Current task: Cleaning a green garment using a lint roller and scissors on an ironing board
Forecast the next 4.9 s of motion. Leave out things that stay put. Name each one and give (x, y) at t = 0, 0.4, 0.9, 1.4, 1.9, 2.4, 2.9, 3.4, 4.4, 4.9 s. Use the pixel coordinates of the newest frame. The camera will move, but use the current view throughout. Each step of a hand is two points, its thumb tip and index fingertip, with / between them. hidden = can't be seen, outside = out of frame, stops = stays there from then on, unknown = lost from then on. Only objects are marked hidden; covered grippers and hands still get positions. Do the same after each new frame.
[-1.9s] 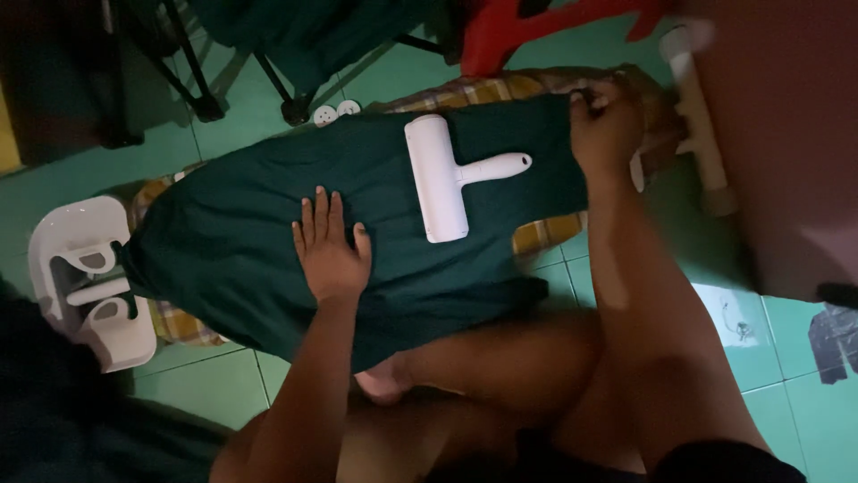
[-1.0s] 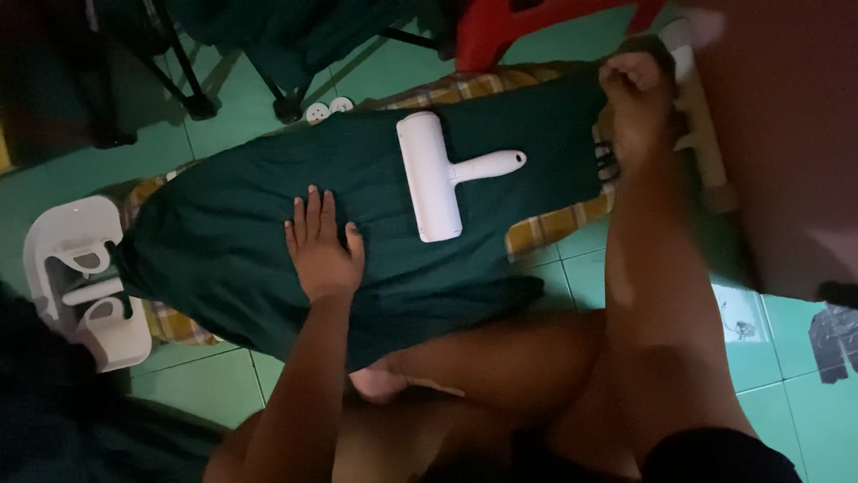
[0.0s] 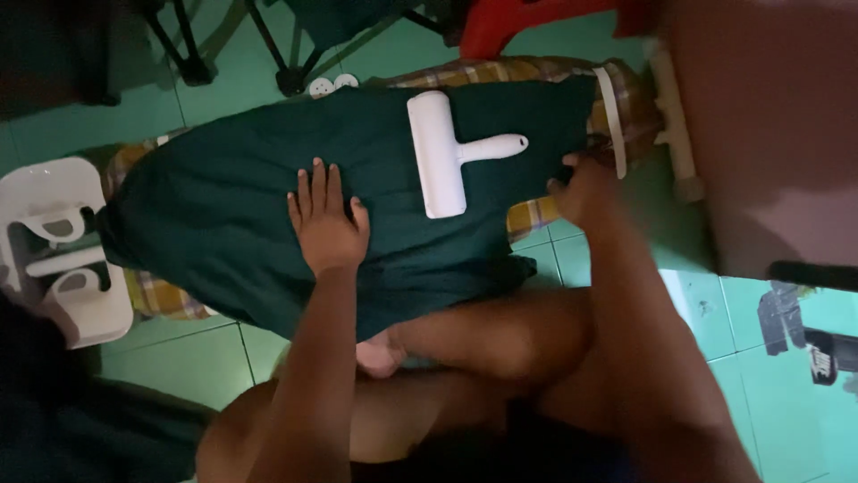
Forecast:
white lint roller: (449, 153) (452, 150) (544, 127) (498, 146) (509, 140) (465, 151) (467, 155) (549, 110) (575, 107) (456, 183)
left hand: (352, 196)/(332, 165) (358, 194)/(334, 165) (361, 194)/(331, 163) (397, 133)/(387, 104) (403, 147)/(379, 100) (389, 210)/(355, 170) (385, 208)/(356, 169) stops
right hand: (544, 182)/(560, 170) (504, 139)/(497, 148) (593, 101)/(599, 101) (549, 115)/(546, 115) (537, 115)/(526, 126) (496, 138)/(494, 135) (502, 132)/(502, 133) (581, 98)/(590, 93) (611, 98)/(620, 100) (488, 151)/(490, 158)

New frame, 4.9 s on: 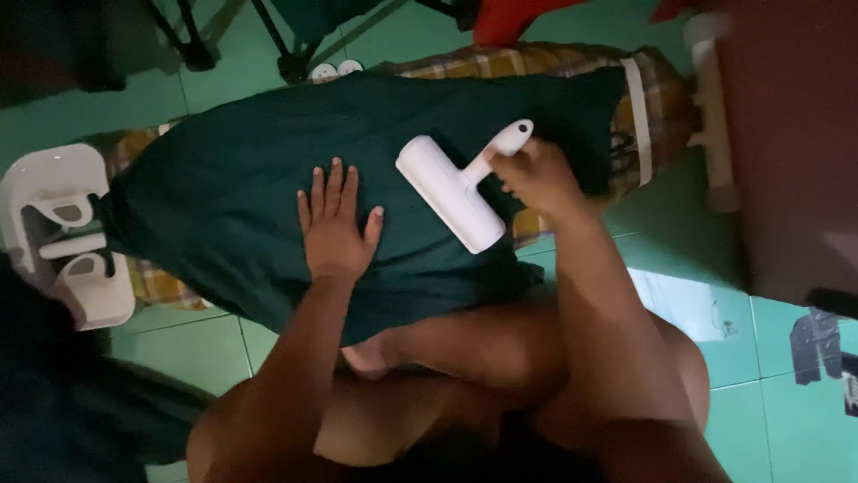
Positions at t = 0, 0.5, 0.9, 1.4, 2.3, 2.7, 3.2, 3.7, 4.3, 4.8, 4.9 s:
dark green shirt: (346, 201) (341, 202) (332, 200) (315, 203) (318, 201) (316, 201) (316, 203) (314, 202) (315, 202) (323, 204) (317, 214)
left hand: (377, 208)/(352, 169) (464, 93)/(462, 74) (461, 92)/(463, 81) (456, 90)/(462, 79) (457, 91)/(460, 82) (459, 90)/(459, 81) (458, 90)/(460, 81) (458, 90)/(458, 81) (464, 87)/(467, 76) (440, 96)/(442, 91) (427, 116)/(429, 111)
right hand: (495, 152)/(498, 158) (542, 123)/(536, 108) (516, 101)/(522, 81) (470, 91)/(472, 84) (476, 85)/(473, 90) (487, 73)/(484, 76) (476, 80)/(475, 83) (492, 73)/(487, 68) (476, 79)/(477, 82) (578, 109)/(573, 102) (615, 144)/(617, 138)

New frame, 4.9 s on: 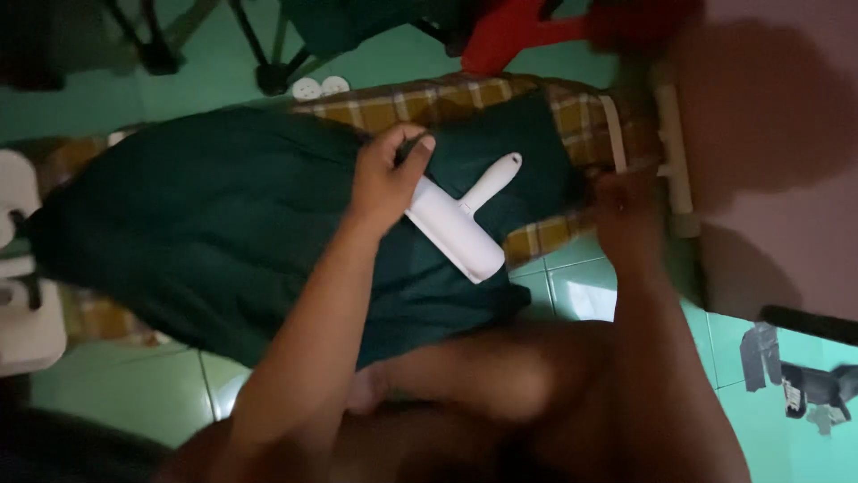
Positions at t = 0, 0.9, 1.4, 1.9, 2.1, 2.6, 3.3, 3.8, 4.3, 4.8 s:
dark green shirt: (302, 235) (229, 279) (235, 265) (236, 256) (229, 262) (234, 265) (234, 269) stops
black-handled scissors: hidden (564, 200) (512, 156) (486, 173) (455, 214) (420, 249) (412, 256) (414, 254) stops
left hand: (429, 136)/(429, 131) (369, 262)/(371, 248) (374, 229)/(375, 215) (362, 226)/(363, 205) (357, 224)/(351, 199) (357, 224)/(355, 213) (360, 234)/(355, 221) (371, 238)/(367, 226) stops
right hand: (603, 172)/(602, 166) (566, 215)/(579, 221) (508, 188)/(508, 164) (480, 196)/(484, 175) (453, 233)/(451, 207) (433, 284)/(434, 247) (425, 288)/(422, 249) (426, 285)/(425, 249) stops

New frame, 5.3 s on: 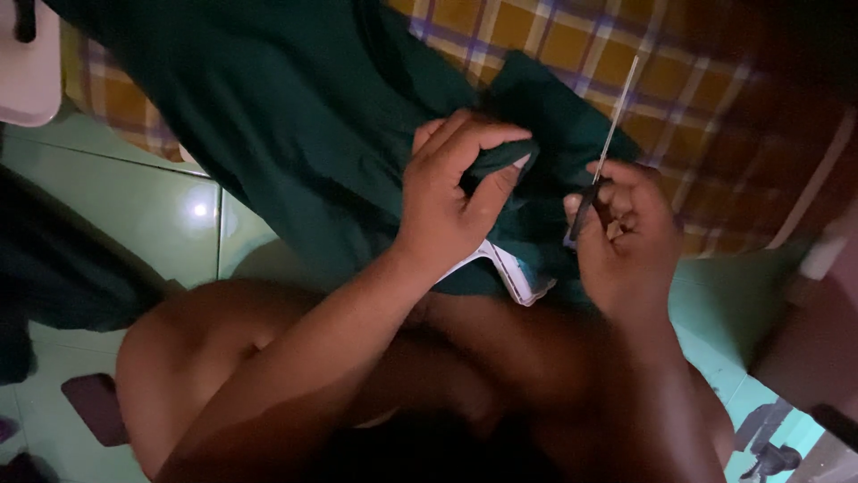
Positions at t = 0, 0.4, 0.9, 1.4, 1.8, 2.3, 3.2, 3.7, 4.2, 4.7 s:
dark green shirt: (328, 121) (327, 120) (328, 121) (332, 119) (340, 120) (363, 130) stops
black-handled scissors: (598, 174) (598, 171) (600, 168) (646, 155) (683, 144) (728, 131) stops
left hand: (521, 154)/(527, 133) (508, 149)/(520, 139) (483, 145)/(508, 148) (517, 171)/(536, 151) (534, 189)/(544, 171) (563, 218)/(570, 204) (571, 224)/(577, 226) (573, 230)/(581, 218) (571, 231)/(575, 225) (570, 225)/(576, 224)
right hand: (573, 198)/(591, 171) (573, 191)/(596, 164) (574, 191)/(597, 165) (711, 154)/(745, 126) (712, 156)/(815, 137) (579, 218)/(586, 212) (611, 227)/(596, 221) (598, 223)/(596, 228) stops

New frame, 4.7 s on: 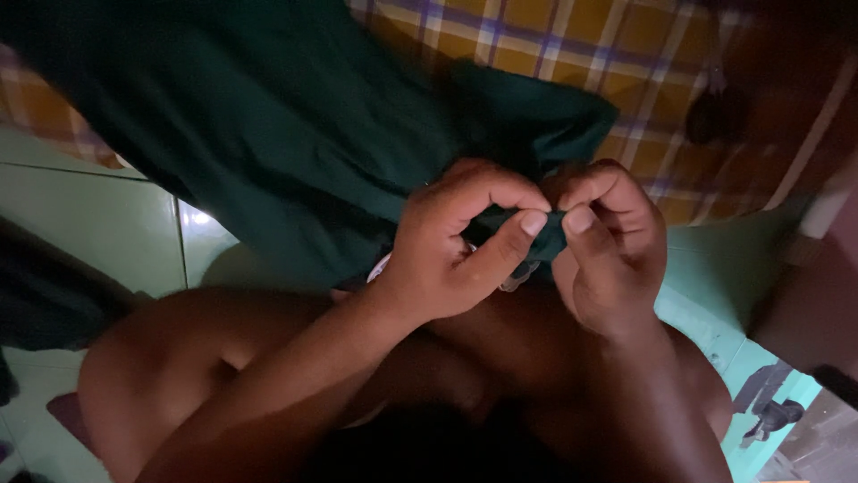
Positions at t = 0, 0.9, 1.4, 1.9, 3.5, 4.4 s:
dark green shirt: (298, 131) (282, 121) (280, 123) (388, 132) (462, 54) (377, 121)
white lint roller: (493, 274) (493, 274) (493, 274) (493, 274) (502, 213) (484, 232)
black-handled scissors: (715, 89) (715, 89) (715, 89) (715, 89) hidden (730, 190)
left hand: (536, 216)/(545, 213) (530, 204)/(528, 184) (440, 170)/(444, 137) (330, 206)/(312, 176) (468, 185)/(464, 104) (455, 184)/(455, 107)
right hand: (575, 210)/(568, 209) (625, 171)/(624, 169) (658, 194)/(654, 170) (755, 139)/(759, 103) outside/(803, 78) (718, 184)/(741, 185)

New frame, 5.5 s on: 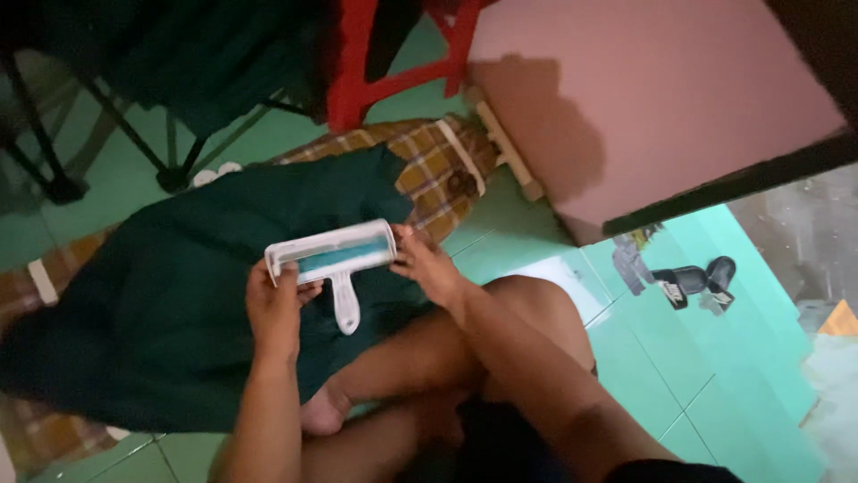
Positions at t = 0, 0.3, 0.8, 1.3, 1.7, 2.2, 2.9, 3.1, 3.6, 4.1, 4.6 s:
dark green shirt: (221, 293) (221, 293) (221, 293) (221, 293) (230, 276) (237, 270) (237, 270) (237, 270) (237, 270) (243, 265) (252, 281)
white lint roller: (334, 260) (342, 249) (449, 182) (374, 166) (434, 110) (394, 194) (357, 193) (388, 189) (371, 201) stops
left hand: (294, 266)/(284, 257) (296, 275)/(300, 262) (322, 283)/(291, 254) (322, 281)/(293, 257) stops
right hand: (400, 237)/(384, 231) (360, 274)/(360, 277) (452, 205)/(451, 204) (378, 193)/(385, 183) (429, 147)/(438, 143) (400, 227)/(407, 211) (402, 187)/(389, 180) (423, 174)/(404, 177) (401, 199)/(425, 165) (453, 152)/(466, 134) (422, 177)/(427, 186)

